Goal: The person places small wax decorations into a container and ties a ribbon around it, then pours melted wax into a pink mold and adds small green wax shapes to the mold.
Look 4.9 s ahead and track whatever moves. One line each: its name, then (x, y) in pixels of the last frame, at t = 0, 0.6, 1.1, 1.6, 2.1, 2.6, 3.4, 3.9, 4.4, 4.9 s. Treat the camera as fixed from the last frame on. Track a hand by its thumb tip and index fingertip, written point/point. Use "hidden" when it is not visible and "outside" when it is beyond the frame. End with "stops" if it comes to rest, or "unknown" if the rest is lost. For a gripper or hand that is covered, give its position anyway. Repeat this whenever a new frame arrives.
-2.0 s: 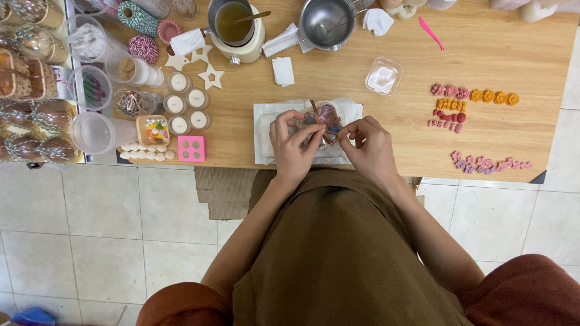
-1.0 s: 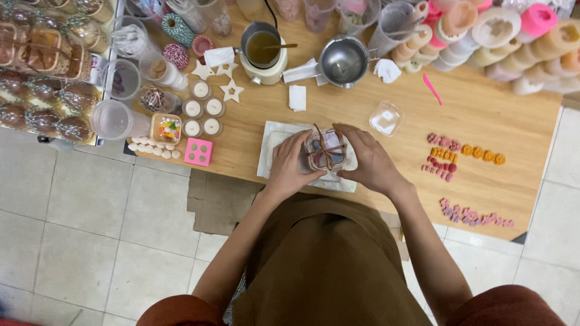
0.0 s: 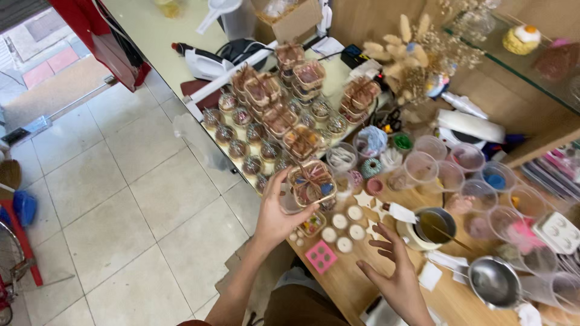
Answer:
ribbon-tied gift box: (311, 184) (286, 102) (292, 97) (286, 98) stops
clear plastic lid: outside outside outside outside outside outside (503, 320) (394, 244) (386, 244) (411, 306)
square tub of colorful wax decorations: (313, 224) (313, 224) (313, 224) (313, 224) (313, 224) (313, 224) (311, 189) (310, 189) (312, 190) (417, 282)
left hand: (316, 207)/(291, 167) (293, 113)/(267, 89) (301, 110)/(272, 85) (303, 111)/(274, 91) (399, 261)/(397, 245) outside (318, 211)/(301, 190) (315, 204)/(302, 188) (319, 207)/(305, 192) (416, 303)/(406, 275)
right hand: (360, 266)/(381, 225) (330, 206)/(348, 179) (330, 204)/(350, 178) (343, 218)/(365, 194) (451, 299)/(466, 289) outside outside (413, 260)/(411, 257) (404, 259)/(402, 259) (426, 309)/(420, 306)

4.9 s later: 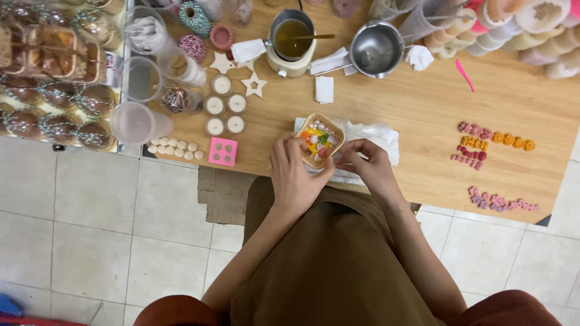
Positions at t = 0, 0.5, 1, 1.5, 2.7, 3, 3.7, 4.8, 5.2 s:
square tub of colorful wax decorations: (319, 139) (367, 151) (365, 149) (338, 140) (196, 133) (199, 128) (184, 130) stops
left hand: (329, 160)/(302, 144) (374, 167)/(343, 147) (346, 161)/(339, 144) (319, 154)/(315, 137) (195, 145)/(190, 143) (199, 140)/(194, 140) (194, 161)/(177, 155) (200, 146)/(178, 141) (212, 153)/(192, 155)
right hand: (347, 150)/(343, 151) (385, 159)/(377, 158) (385, 155)/(385, 134) (358, 149)/(361, 133) (224, 143)/(232, 129) (225, 145)/(233, 130) (207, 155)/(200, 134) (206, 143)/(202, 132) (217, 159)/(222, 140)

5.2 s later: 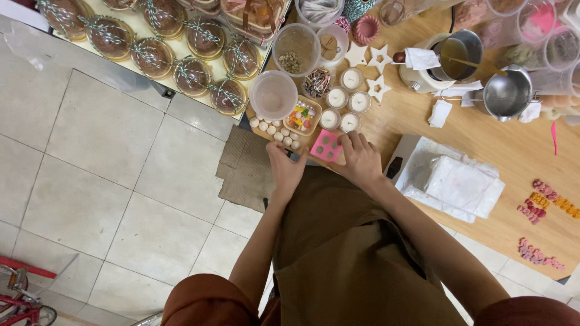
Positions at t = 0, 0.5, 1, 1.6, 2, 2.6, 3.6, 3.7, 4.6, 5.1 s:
pink four-cavity mold: (327, 146) (327, 148) (373, 167) (464, 199) (473, 203) (470, 184) (438, 196) (443, 193) (443, 198) (443, 198)
folded white tissue: (440, 113) (440, 113) (440, 113) (440, 113) (440, 113) (440, 113) (440, 113) (440, 113) (414, 120) (438, 138)
left hand: (307, 148)/(283, 143) (309, 158)/(299, 154) (363, 154)/(362, 159) (489, 191)/(476, 185) (506, 192)/(489, 187) (475, 176)/(463, 181) (454, 189)/(431, 182) (460, 189)/(437, 172) (414, 130)/(417, 119) (449, 149)/(427, 128)
right hand: (325, 159)/(341, 143) (329, 166)/(343, 146) (390, 194)/(416, 166) (493, 193)/(477, 187) (502, 197)/(485, 192) (519, 186)/(497, 170) (459, 143)/(454, 140) (440, 131)/(442, 134) (403, 117)/(427, 121) (439, 147)/(439, 141)

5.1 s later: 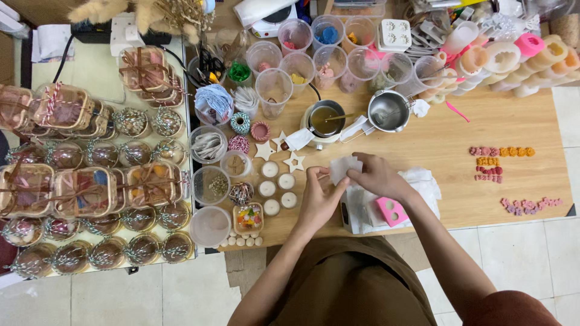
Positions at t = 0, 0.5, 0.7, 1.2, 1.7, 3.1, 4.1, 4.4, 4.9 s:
folded white tissue: (344, 168) (341, 177) (339, 165) (381, 92) (351, 97) (339, 96) (335, 97) (345, 93) (343, 93)
gold stirring spoon: (338, 118) (338, 118) (338, 118) (338, 118) (338, 118) (329, 109) (324, 109) (328, 97) (326, 99)
wax melting pot with wrapped handle: (325, 120) (325, 120) (325, 120) (325, 120) (325, 120) (325, 120) (317, 113) stops
left hand: (346, 182)/(327, 172) (331, 173)/(320, 175) (328, 167)/(319, 167) (332, 168)/(322, 165) (330, 171)/(322, 168) (292, 142)/(284, 133) (291, 135)/(288, 130) stops
right hand: (352, 173)/(355, 164) (343, 184)/(341, 172) (343, 177)/(342, 162) (382, 93)/(386, 87) (359, 100)/(353, 91) (337, 95)/(343, 98) (332, 97)/(332, 95) (339, 94)/(338, 90) (339, 95)/(338, 92)

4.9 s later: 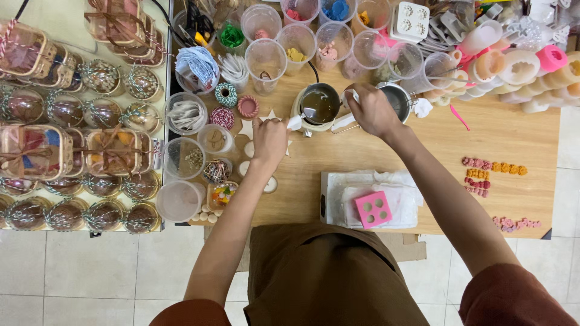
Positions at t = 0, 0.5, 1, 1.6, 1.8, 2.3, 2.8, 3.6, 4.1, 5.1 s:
folded white tissue: (352, 95) (343, 97) (327, 94) (322, 93) (332, 85) (321, 99) (333, 106) (350, 90) (346, 92) (330, 106)
gold stirring spoon: (332, 98) (326, 101) (315, 111) (319, 101) (321, 98) (321, 105) (321, 112) (331, 97) (327, 96) (317, 109)
right hand: (347, 96)/(347, 92) (344, 95)/(346, 95) (325, 93)/(327, 94) (319, 88)/(321, 86) (328, 82)/(328, 80) (320, 99)/(318, 92) (329, 104)/(330, 99) (345, 88)/(345, 85) (345, 90)/(346, 87) (329, 107)/(330, 102)

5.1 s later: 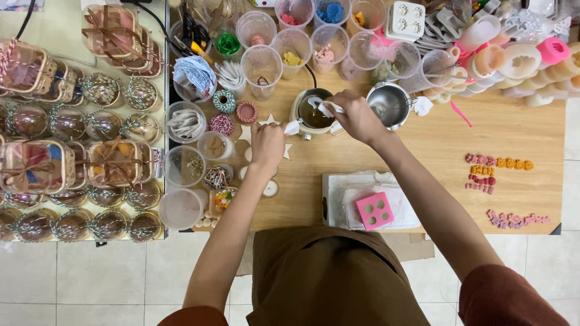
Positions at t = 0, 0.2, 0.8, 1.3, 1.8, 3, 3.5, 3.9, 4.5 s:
pink four-cavity mold: (374, 211) (374, 211) (374, 211) (374, 211) (374, 211) (368, 206) (385, 198) (386, 195) (391, 200)
folded white tissue: (327, 108) (343, 92) (338, 103) (347, 102) (394, 119) (363, 146) stops
gold stirring spoon: (315, 110) (328, 98) (321, 108) (331, 103) (337, 121) stops
left hand: (288, 135)/(285, 129) (287, 134)/(284, 129) (288, 135)/(284, 129) (299, 141)/(290, 118) (317, 321)/(341, 286) outside (371, 210)/(359, 198) (380, 205)/(379, 199) (385, 206)/(386, 204)
right hand: (328, 108)/(328, 103) (340, 94)/(342, 88) (336, 101)/(339, 99) (344, 98)/(344, 92) (387, 116)/(391, 105) (364, 234)/(381, 181) (382, 219)/(415, 179) (410, 219)/(421, 178) (409, 213)/(400, 195)

